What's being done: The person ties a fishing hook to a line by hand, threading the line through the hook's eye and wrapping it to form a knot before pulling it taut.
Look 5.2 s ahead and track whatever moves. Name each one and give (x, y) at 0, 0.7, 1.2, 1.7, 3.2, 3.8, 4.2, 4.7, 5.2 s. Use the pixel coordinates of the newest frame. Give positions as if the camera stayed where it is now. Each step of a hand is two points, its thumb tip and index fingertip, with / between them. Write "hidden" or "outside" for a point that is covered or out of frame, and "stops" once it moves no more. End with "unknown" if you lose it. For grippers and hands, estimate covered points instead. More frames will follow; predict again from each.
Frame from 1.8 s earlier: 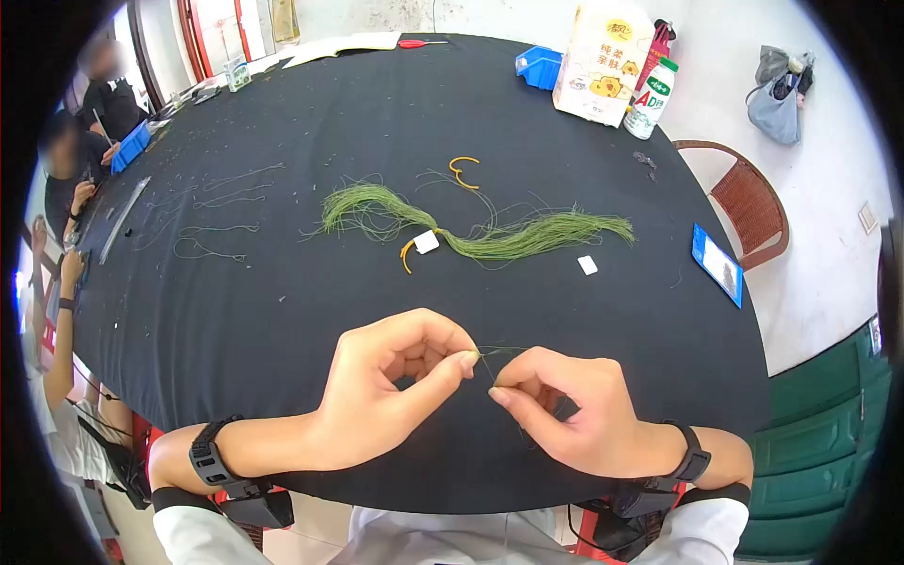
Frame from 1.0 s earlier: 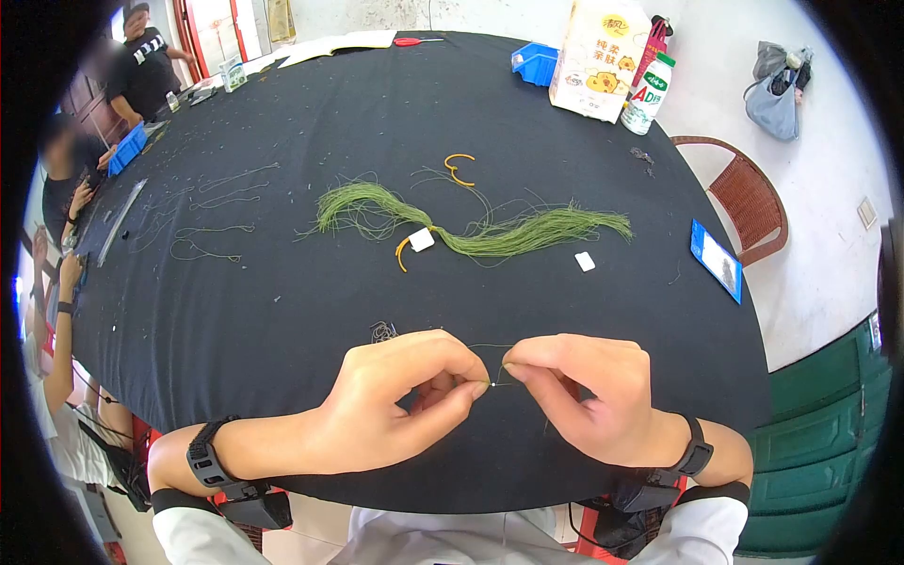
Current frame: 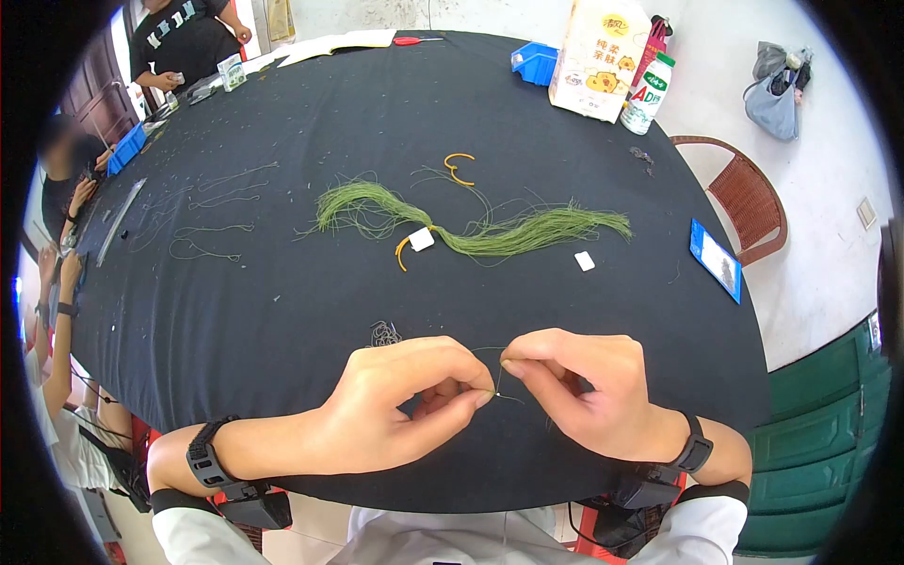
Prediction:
green fishing line strand: (492, 349) (494, 349) (485, 351) (493, 348) (525, 346) (510, 339) (522, 340) (511, 335) (509, 335)
small metal fishing hook: (494, 394) (486, 380) (486, 379) hidden (490, 386) (496, 409) (490, 391) (503, 417) (502, 404)
right hand: (514, 369)/(515, 357) (517, 358)/(516, 350) (503, 370)/(502, 364) (492, 387)/(487, 382) (505, 423)/(492, 416) (507, 393)/(497, 377) (492, 430)/(483, 426) (523, 383)/(519, 361) (517, 375)/(507, 358)

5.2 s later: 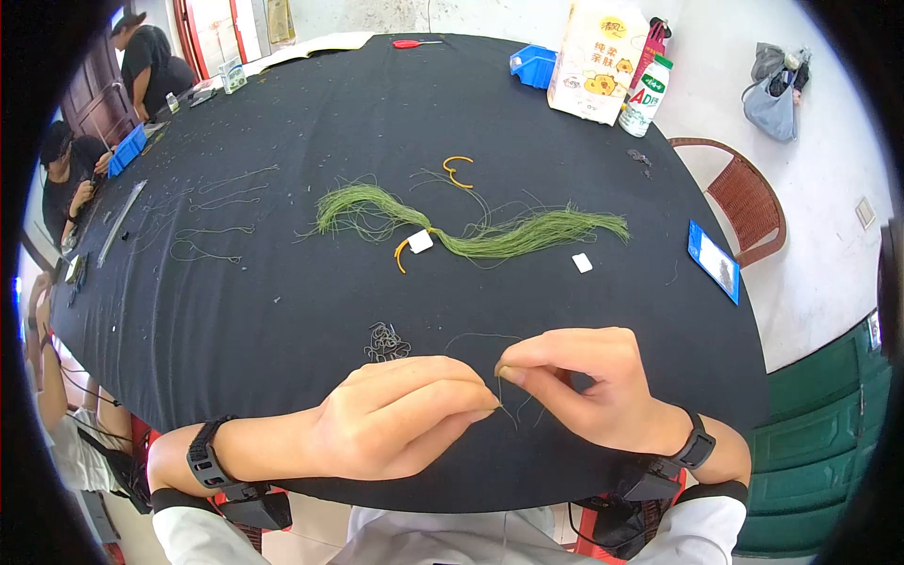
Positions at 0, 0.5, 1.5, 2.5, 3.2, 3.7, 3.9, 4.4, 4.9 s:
green fishing line strand: (506, 336) (516, 336) (515, 337) (510, 343) (512, 340) (502, 350) (496, 350) (497, 373) (526, 333)
small metal fishing hook: (499, 404) (487, 395) (490, 388) (492, 396) (486, 393) (498, 412) (496, 411) (496, 400) (481, 380)
left hand: (469, 409)/(485, 399) (457, 396)/(471, 387) (459, 393)/(472, 385) (465, 399)/(479, 392) (461, 399)/(475, 388) (475, 409)/(484, 404) (472, 411)/(482, 404) (472, 404)/(485, 397) (459, 378)/(469, 374)
right hand: (514, 376)/(504, 359) (489, 420)/(474, 408) (482, 431)/(477, 425) (496, 437)/(494, 428) (483, 415)/(472, 401) (530, 383)/(524, 368) (515, 376)/(507, 364) (494, 378)/(487, 376) (569, 298)/(569, 298)

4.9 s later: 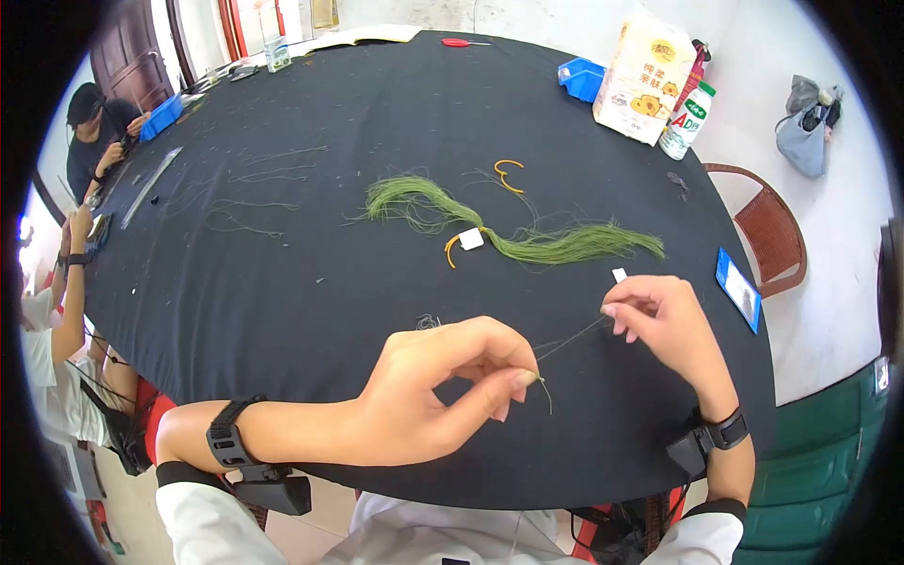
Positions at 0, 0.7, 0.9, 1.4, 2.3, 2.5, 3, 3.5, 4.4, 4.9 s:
green fishing line strand: (573, 338) (558, 332) (557, 334) (558, 333) (557, 330) (556, 336) (548, 338) (551, 364) (627, 297) (646, 302)
left hand: (518, 374)/(527, 371) (516, 383)/(532, 374) (514, 383)/(528, 373) (520, 388)/(530, 379) (528, 406)/(548, 365) (533, 404)/(533, 377) (525, 393)/(524, 379) (523, 375)/(522, 369) (521, 372)/(518, 372) (524, 382)/(518, 383)
right hand: (610, 309)/(609, 310) (548, 400)/(537, 385) (559, 384)/(552, 370) (554, 388)/(536, 383) (563, 384)/(547, 385) (550, 395)/(538, 393) (551, 383)/(534, 389) (596, 341)/(576, 352) (742, 211)/(730, 200) (762, 215)/(754, 209)

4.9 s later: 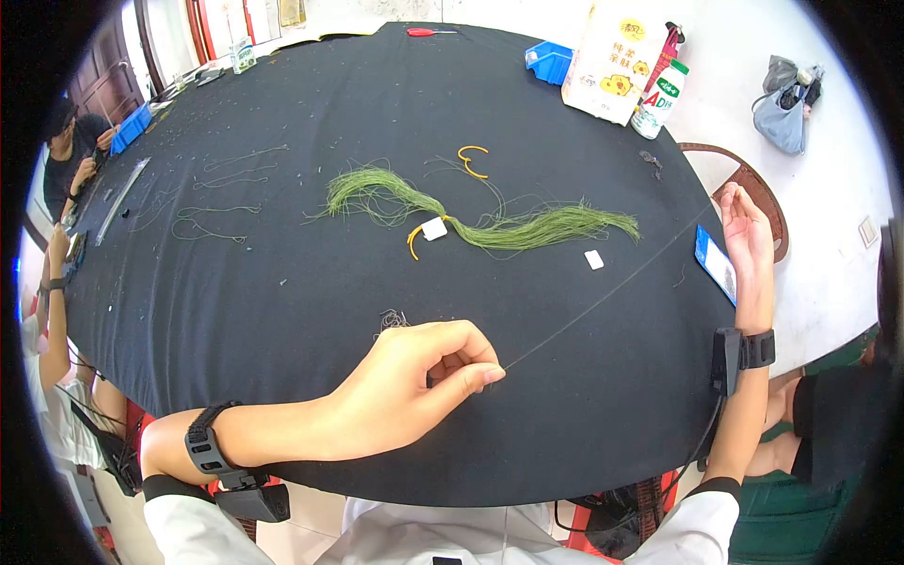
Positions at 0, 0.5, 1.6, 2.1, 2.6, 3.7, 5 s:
green fishing line strand: (621, 284) (626, 294) (624, 288) (593, 333) (571, 366) (554, 275) (554, 274)
small metal fishing hook: (503, 370) (504, 371) (492, 357) (501, 417) (510, 432) (488, 426) (488, 426)
left hand: (493, 377)/(486, 378) (492, 378)/(488, 376) (466, 364)/(479, 358) (487, 422)/(485, 414) (487, 434)/(505, 421) (478, 369)/(485, 357) (436, 335)/(437, 325)
right hand: (741, 191)/(733, 185) (751, 199)/(744, 195) (752, 202)/(745, 200) (739, 176)/(717, 177) (582, 311)/(558, 265) (521, 369)/(512, 355) (515, 338)/(508, 339)

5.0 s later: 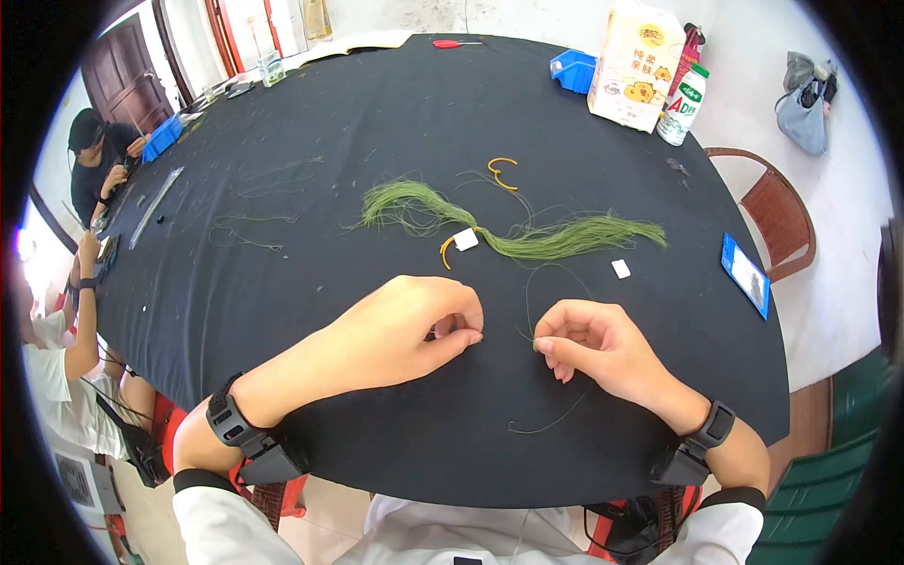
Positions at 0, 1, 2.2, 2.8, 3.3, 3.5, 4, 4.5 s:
green fishing line strand: (579, 282) (580, 306) (577, 300) stops
small metal fishing hook: (482, 336) (529, 366) (523, 363) (523, 360) (519, 344) (522, 348) stops
left hand: (466, 340)/(467, 331) (522, 361)/(527, 361) (507, 375)/(512, 357) (506, 364)/(512, 353) (500, 349)/(503, 335) (502, 354)/(508, 341) stops
right hand: (542, 344)/(536, 345) (542, 368)/(521, 362) (538, 374)/(537, 359) (539, 367)/(539, 355) (559, 347)/(556, 342) (550, 356)/(548, 347) stops

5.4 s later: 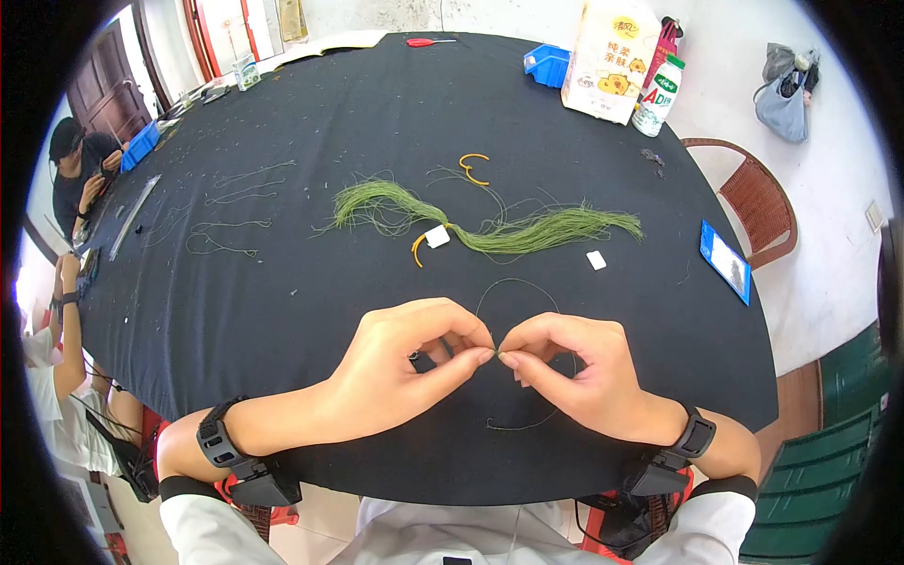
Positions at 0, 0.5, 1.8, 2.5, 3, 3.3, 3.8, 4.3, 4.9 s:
green fishing line strand: (545, 294) (547, 294) (548, 301) (549, 301) (548, 302) (551, 299) (550, 300) (518, 276) (515, 276)
small metal fishing hook: (490, 424) (490, 424) (490, 424) (490, 424) (490, 424) (490, 424) (501, 388) (512, 348) (512, 348)
small metal fishing hook: (494, 352) (496, 355) (499, 364) (498, 363) (496, 360) (483, 333) (482, 334) (496, 344) (500, 354)
left hand: (479, 357)/(484, 343) (481, 360)/(485, 348) (482, 371)/(493, 354) (480, 367)/(488, 356) (474, 364)/(485, 354) (466, 337)/(468, 332) (470, 338)/(471, 331) (479, 336)/(493, 346) (484, 347)/(496, 356)
right hand: (510, 360)/(510, 351) (512, 363)/(509, 353) (513, 364)/(499, 367) (509, 370)/(500, 371) (512, 362)/(499, 355) (511, 400)/(496, 387) (498, 432)/(502, 419) (522, 350)/(522, 338) (523, 350)/(523, 342)

